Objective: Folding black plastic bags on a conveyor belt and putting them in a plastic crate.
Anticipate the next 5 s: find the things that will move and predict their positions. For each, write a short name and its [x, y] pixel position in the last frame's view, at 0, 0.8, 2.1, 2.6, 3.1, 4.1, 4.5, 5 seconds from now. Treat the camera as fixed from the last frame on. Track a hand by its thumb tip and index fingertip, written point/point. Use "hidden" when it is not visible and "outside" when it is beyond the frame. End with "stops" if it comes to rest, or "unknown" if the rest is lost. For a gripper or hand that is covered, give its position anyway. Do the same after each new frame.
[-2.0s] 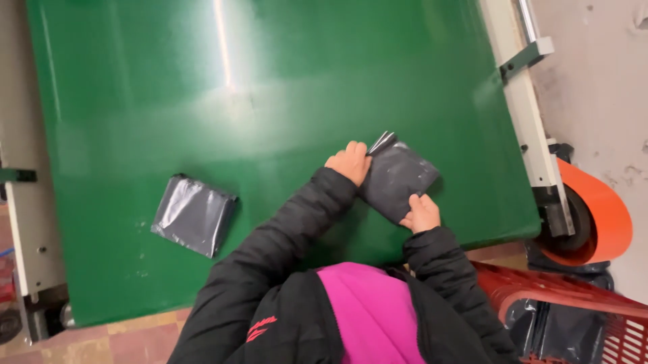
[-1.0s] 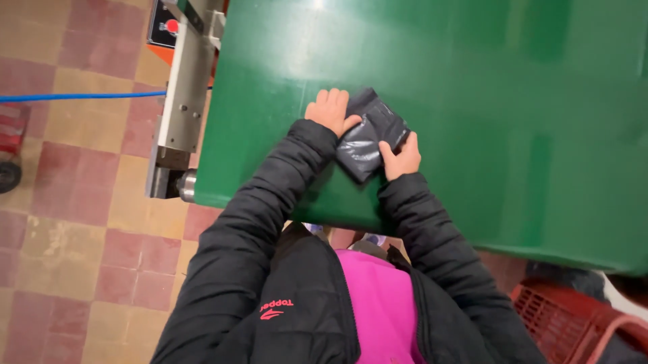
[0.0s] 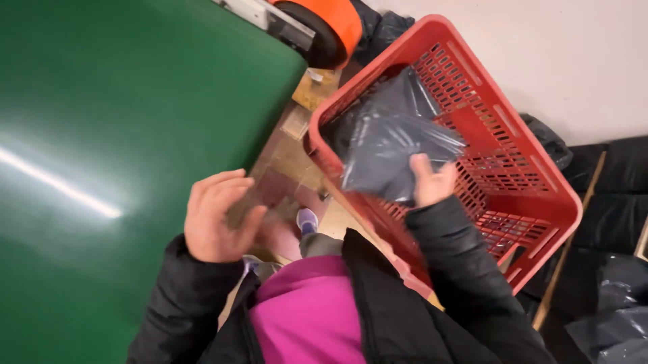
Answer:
black plastic bag: [395, 154] [424, 169] [424, 169] [424, 169] [424, 169] [424, 169] [424, 169] hidden
black plastic bag: hidden [125, 116] [152, 149] [146, 153] [165, 195] [201, 168] [206, 168] [181, 174]
left hand: [263, 208]/[248, 194] [240, 220]/[213, 196] [112, 201]/[113, 209] [155, 158]/[124, 141] [112, 236]/[110, 222] [153, 179]/[178, 190] [158, 183]/[152, 188] [143, 208]/[133, 210]
right hand: [416, 155]/[420, 145] [409, 124]/[415, 104] [117, 83]/[111, 75] [119, 96]/[111, 89] [201, 184]/[185, 184] [233, 185]/[227, 180] [230, 167]/[223, 169] [162, 218]/[133, 196]

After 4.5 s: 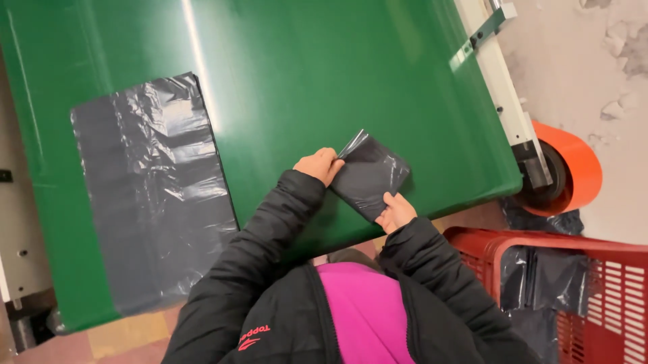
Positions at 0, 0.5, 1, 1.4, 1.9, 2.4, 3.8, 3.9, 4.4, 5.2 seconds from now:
black plastic bag: [154, 192] [154, 192] [154, 192] [167, 230] [176, 160] [178, 167] [204, 211] [219, 197] [234, 202] [405, 155]
left hand: [344, 163]/[333, 161] [319, 170]/[314, 166] [127, 303]/[123, 308] [128, 342]/[121, 339] [53, 177]/[61, 171] [96, 158]/[78, 144] [171, 228]/[180, 228] [177, 208]/[188, 211] [195, 195]/[180, 190] [391, 135]/[380, 134]
right hand: [386, 191]/[375, 186] [325, 188]/[326, 159] [278, 287]/[270, 275] [263, 301]/[263, 281] [227, 110]/[198, 129] [184, 109]/[181, 82] [202, 266]/[180, 254] [211, 245]/[200, 241] [246, 224]/[241, 213] [429, 158]/[453, 143]

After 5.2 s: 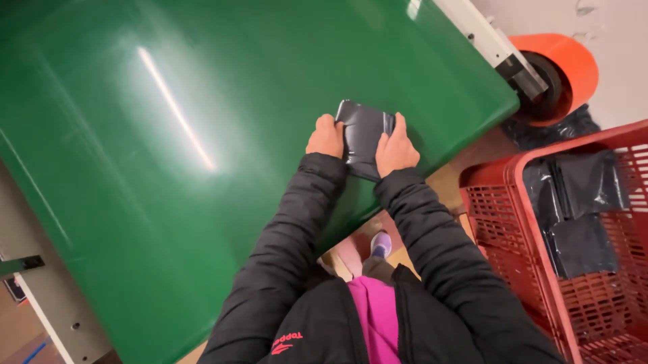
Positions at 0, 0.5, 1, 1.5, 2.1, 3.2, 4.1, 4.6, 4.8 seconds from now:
black plastic bag: [364, 136] [345, 141] [557, 220] [513, 246] hidden hidden hidden hidden hidden
black plastic bag: hidden hidden hidden hidden [18, 121] [133, 242] [169, 208] [177, 224] [189, 221]
left hand: [341, 123]/[331, 124] [330, 128]/[310, 123] [547, 219]/[571, 202] [396, 208]/[395, 204] [311, 277]/[294, 255] [131, 343]/[135, 327] [88, 222]/[73, 225] [86, 220]/[135, 205] [91, 228]/[132, 217]
right hand: [383, 134]/[402, 113] [364, 140]/[389, 107] [587, 231]/[585, 221] [529, 260]/[533, 262] [463, 205]/[492, 189] [248, 259]/[247, 256] [169, 153]/[165, 132] [152, 199]/[143, 199] [189, 245]/[178, 248]

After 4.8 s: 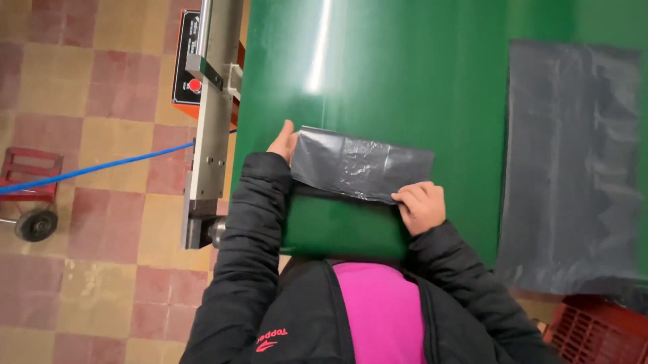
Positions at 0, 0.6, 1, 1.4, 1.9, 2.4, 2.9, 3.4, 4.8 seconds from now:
black plastic bag: [361, 167] [367, 183] [385, 177] [390, 179] [381, 171] stops
black plastic bag: [572, 167] [572, 167] [572, 167] [572, 167] [580, 173] [608, 150] [559, 139] [586, 132] [567, 170]
left hand: [286, 121]/[319, 132] [330, 215]/[327, 213] [364, 159]/[352, 164] [396, 179]/[379, 164] [528, 256]/[537, 254] [565, 137]/[565, 132] [514, 88]/[499, 88] [507, 92]/[524, 108] [551, 139]/[531, 159]
right hand: [400, 199]/[395, 197] [358, 231]/[349, 210] [397, 201]/[391, 191] [435, 265]/[428, 253] [515, 281]/[513, 267] outside [618, 98]/[642, 73] outside [575, 191]/[570, 185]

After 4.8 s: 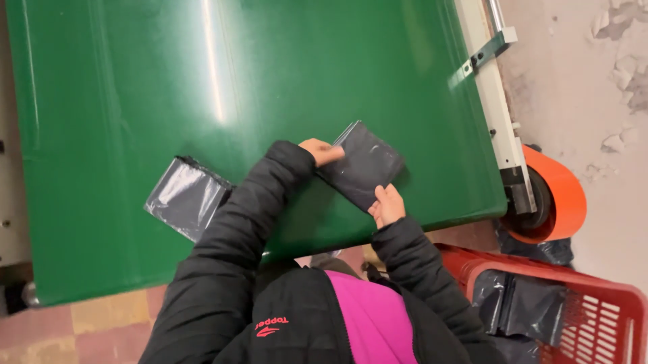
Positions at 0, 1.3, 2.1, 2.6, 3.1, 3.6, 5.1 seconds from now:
black plastic bag: [188, 198] [192, 159] hidden hidden hidden hidden hidden
black plastic bag: [361, 167] [192, 204] [463, 353] [454, 336] outside stops
left hand: [338, 138]/[333, 161] [175, 183]/[158, 175] [396, 353]/[414, 359] [344, 319]/[350, 308] [327, 317]/[308, 319] [155, 314]/[145, 320] outside
right hand: [379, 185]/[375, 180] [189, 209]/[210, 180] outside [466, 354]/[476, 359] outside [182, 306]/[179, 290] [103, 218]/[103, 207]

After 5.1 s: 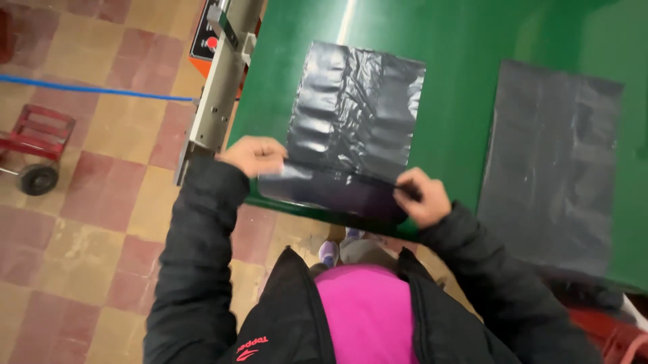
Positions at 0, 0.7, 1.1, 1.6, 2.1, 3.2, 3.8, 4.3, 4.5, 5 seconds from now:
black plastic bag: [349, 131] [338, 129] [334, 129] [347, 160] [356, 179] [346, 170] stops
black plastic bag: [552, 167] [552, 167] [552, 167] [552, 167] [552, 167] [534, 185] [582, 175] [534, 166] [536, 164] [544, 166]
left hand: [280, 164]/[284, 156] [284, 121]/[273, 120] [344, 132]/[343, 117] [288, 129]/[293, 120] [322, 215]/[321, 210] [461, 280]/[491, 284] [532, 191]/[531, 193] [494, 121]/[482, 120] [502, 122]/[489, 114] [468, 125]/[494, 133]
right hand: [396, 194]/[400, 186] [381, 97]/[390, 81] [375, 94]/[375, 86] [374, 191]/[369, 184] [326, 219]/[320, 202] [463, 283]/[459, 269] outside [577, 135]/[601, 119] [554, 137]/[564, 121] [610, 166]/[612, 157]

